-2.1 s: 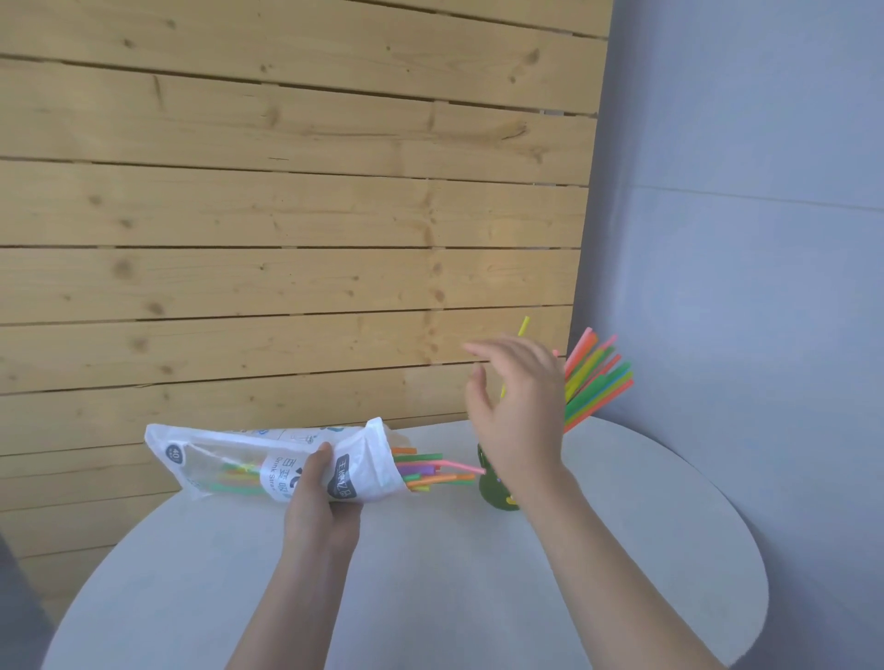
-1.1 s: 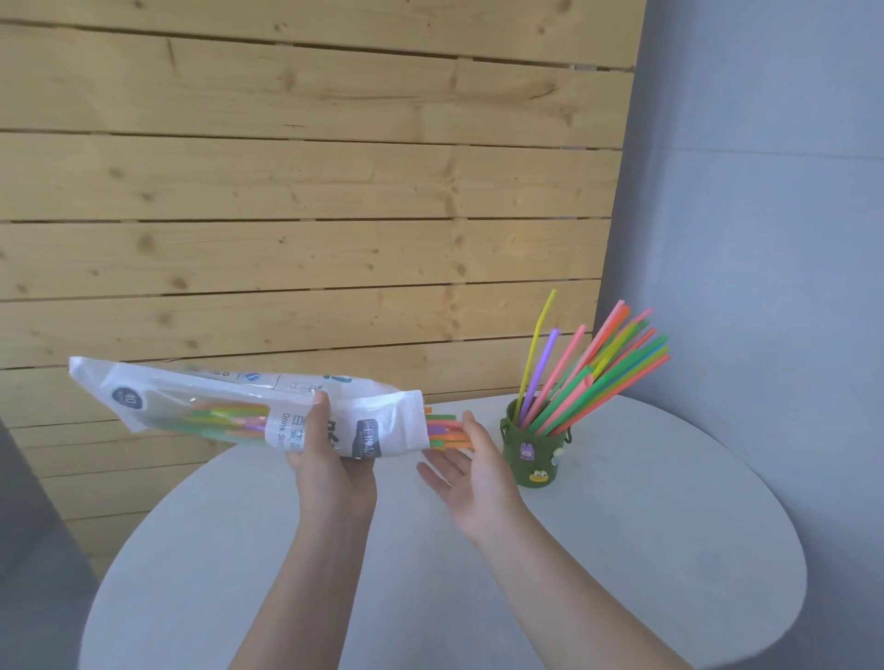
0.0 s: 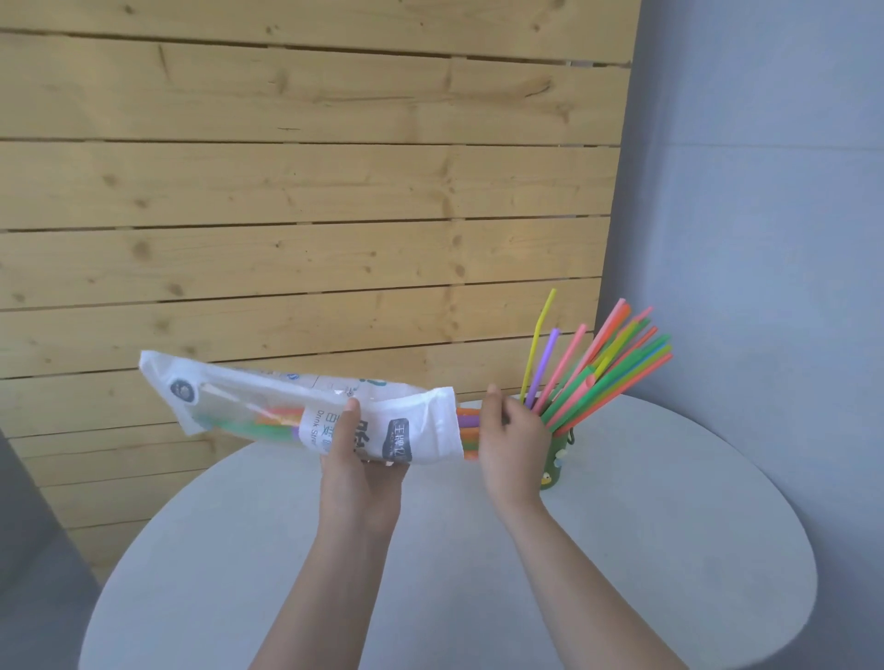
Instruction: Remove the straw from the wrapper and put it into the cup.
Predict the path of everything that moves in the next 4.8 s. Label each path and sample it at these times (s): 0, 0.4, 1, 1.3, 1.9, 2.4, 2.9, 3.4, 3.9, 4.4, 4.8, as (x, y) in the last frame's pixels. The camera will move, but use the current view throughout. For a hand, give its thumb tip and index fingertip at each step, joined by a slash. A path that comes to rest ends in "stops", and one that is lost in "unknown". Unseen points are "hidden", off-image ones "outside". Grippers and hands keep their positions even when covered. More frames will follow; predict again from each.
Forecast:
white plastic straw wrapper: (304, 410) (286, 436) (303, 443) (322, 444) (307, 445) (294, 452) (291, 457) (299, 454) (297, 450) (289, 447) (291, 446)
bunch of pink, purple and mixed-color straws: (380, 428) (410, 428) (425, 430) (439, 429) (486, 416) (568, 389) (611, 365) (653, 356) (615, 341) (575, 328) (549, 350)
bunch of orange, green and blue straws: hidden hidden hidden hidden (286, 471) (273, 480) (269, 486) (274, 484) (274, 477) (270, 474) (269, 472)
left hand: (361, 400)/(368, 387) (359, 414)/(357, 399) (376, 421)/(375, 405) (386, 421)/(386, 410) (367, 420)/(371, 412) (359, 425)/(361, 416) (355, 429)/(356, 425) (358, 428)/(360, 421) (357, 424)/(359, 418) (350, 419)/(352, 409) (350, 419)/(350, 409)
right hand: (493, 385)/(497, 432) (507, 367)/(507, 400) (488, 368)/(486, 369) (506, 369)/(506, 375) (572, 346)/(581, 364) (650, 312)/(660, 335) (703, 283)/(714, 318) (725, 276)/(731, 288) (676, 242)/(672, 244) (625, 209)/(617, 218) (569, 253)/(571, 264)

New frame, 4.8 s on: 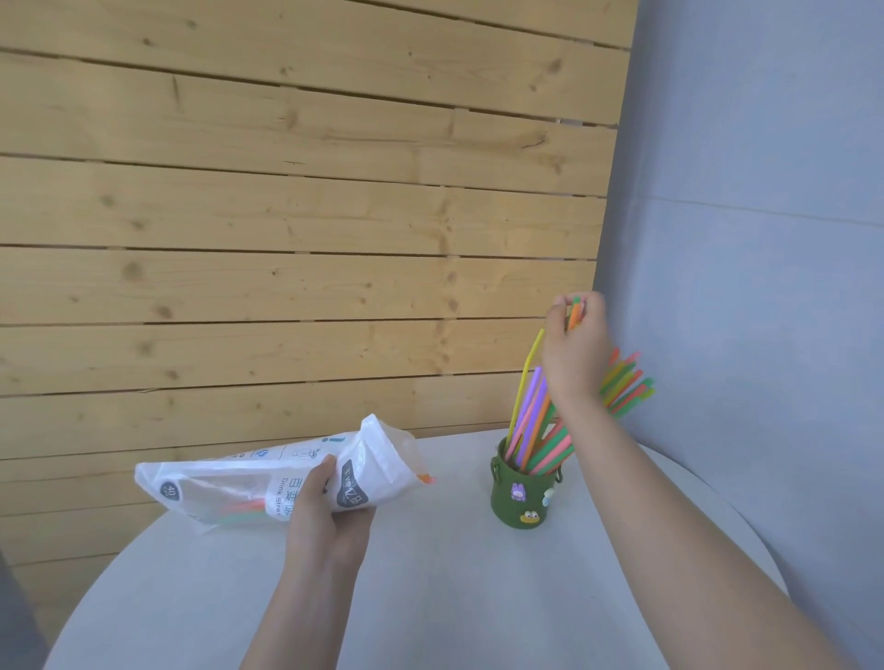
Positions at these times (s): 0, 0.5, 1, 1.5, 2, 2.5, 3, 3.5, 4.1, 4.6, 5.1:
white plastic straw wrapper: (279, 481) (281, 481) (283, 481) (287, 477) (321, 453) (349, 438) (366, 447) (338, 470) (298, 378) (251, 414) (247, 432)
bunch of pink, purple and mixed-color straws: (547, 394) (541, 412) (545, 419) (557, 421) stops
bunch of orange, green and blue straws: (254, 508) (256, 509) (259, 507) (262, 502) (285, 459) (315, 444) (334, 461) (306, 486) (291, 386) (350, 472) (361, 468)
left hand: (341, 454)/(341, 443) (342, 454)/(343, 444) (343, 454)/(347, 446) (349, 450)/(351, 443) (360, 437)/(379, 441) (323, 462)/(343, 451) (350, 472)/(366, 461) (352, 424)/(402, 442) (368, 416)/(342, 391) (321, 415)/(313, 402) (314, 420)/(314, 412)
right hand: (564, 298)/(565, 309) (547, 326)/(552, 327) (561, 329)/(555, 342) (563, 335)/(555, 318) (419, 443)/(413, 433) (457, 433)/(456, 468) (484, 419)/(471, 413) (437, 436)/(421, 434) (434, 468)/(394, 474) (440, 468)/(420, 474) (454, 446)/(429, 462)

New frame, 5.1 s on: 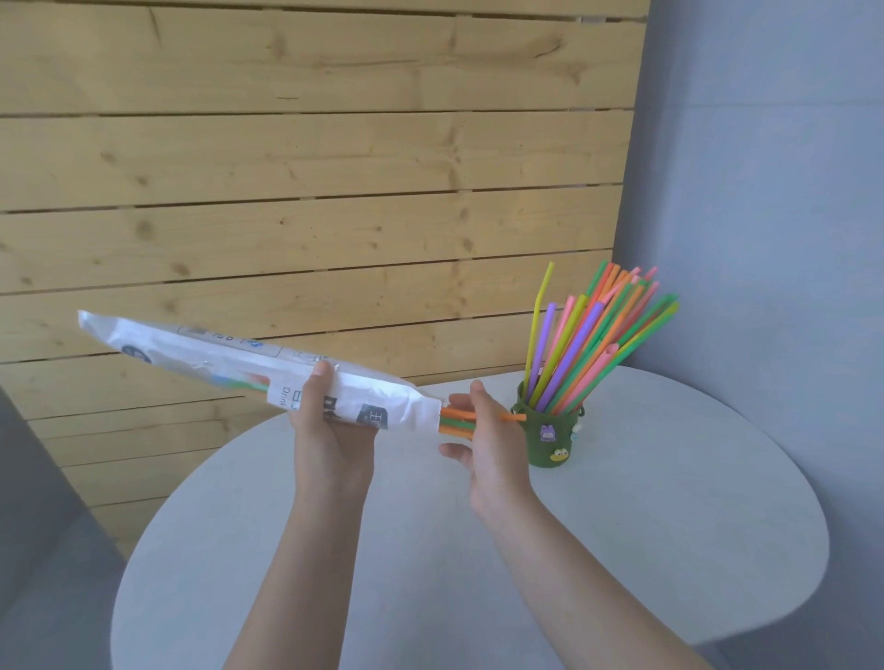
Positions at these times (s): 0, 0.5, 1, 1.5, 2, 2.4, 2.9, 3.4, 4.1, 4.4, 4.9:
white plastic straw wrapper: (265, 374) (282, 394) (310, 396) (311, 410) (297, 422) (296, 420) (300, 412) (302, 410) (306, 408) (304, 404) (306, 384)
bunch of orange, green and blue straws: (380, 406) (409, 399) (444, 394) (516, 388) (644, 319) (641, 274) (568, 320) (555, 343) (550, 354) stops
left hand: (329, 361)/(330, 354) (330, 364)/(338, 365) (362, 369)/(372, 370) (354, 377)/(362, 382) (339, 387)/(347, 397) (339, 384)/(348, 391) (343, 380)/(349, 387) (344, 377)/(350, 386) (346, 378)/(348, 386) (346, 373)/(350, 379) (348, 361)/(360, 369)
right hand: (472, 383)/(448, 399) (500, 349)/(504, 379) (526, 352)/(520, 360) (632, 306)/(609, 346) (765, 201)/(742, 267) (711, 124)/(693, 187) (580, 201)/(588, 253) (548, 264)/(586, 242) (558, 265)/(548, 269) (547, 261)/(532, 251) (516, 338)/(507, 307)

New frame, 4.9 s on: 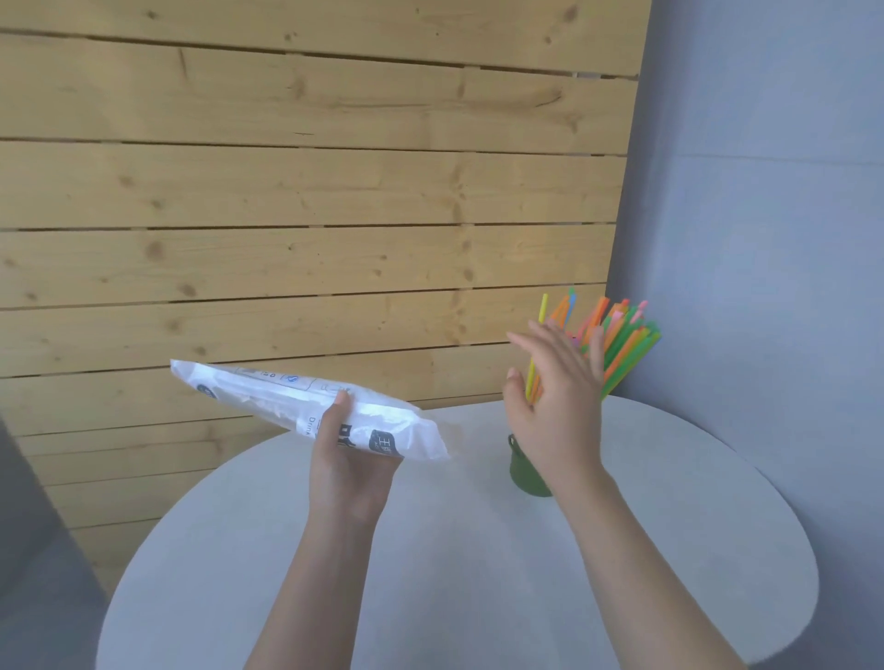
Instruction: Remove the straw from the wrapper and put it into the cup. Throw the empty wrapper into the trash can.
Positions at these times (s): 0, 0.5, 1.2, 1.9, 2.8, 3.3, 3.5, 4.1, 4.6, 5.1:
white plastic straw wrapper: (312, 409) (303, 409) (347, 328) (312, 309) (366, 416) (379, 424) (381, 429) (384, 401) (379, 388) (380, 384)
left hand: (354, 388)/(364, 395) (348, 391)/(357, 403) (412, 389)/(360, 348) (388, 381)/(355, 345) (326, 397)/(330, 389) (316, 408)/(330, 398) (321, 420)/(330, 417) (409, 457)/(412, 446) (434, 468)/(429, 457) (432, 465)/(433, 454)
right hand: (518, 370)/(509, 339) (485, 409)/(466, 380) (441, 443)/(406, 454) (422, 443)/(405, 428) (472, 422)/(466, 430) (486, 409)/(478, 432) (487, 411)/(477, 426) (479, 434)/(480, 445) (473, 426)/(477, 441) (450, 431)/(458, 457)

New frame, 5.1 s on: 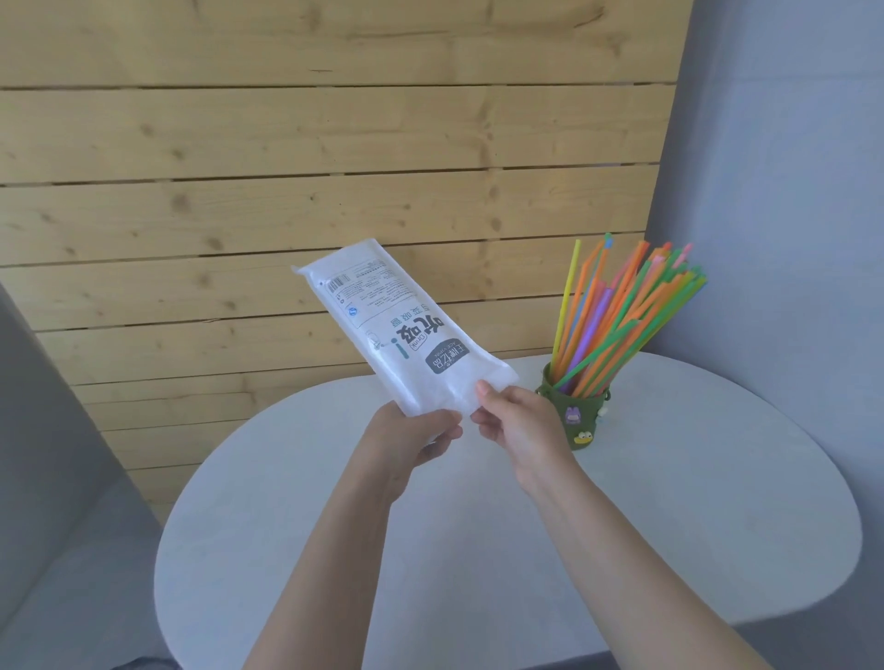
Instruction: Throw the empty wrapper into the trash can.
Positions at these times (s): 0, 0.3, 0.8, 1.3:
white plastic straw wrapper: (405, 333) (388, 311) (419, 317) (351, 363)
left hand: (458, 413)/(459, 403) (460, 405)/(456, 390) (441, 414)/(437, 403) (334, 373)/(346, 377)
right hand: (477, 382)/(484, 407) (466, 380)/(472, 403) (479, 379)/(489, 403) (434, 396)/(424, 390)

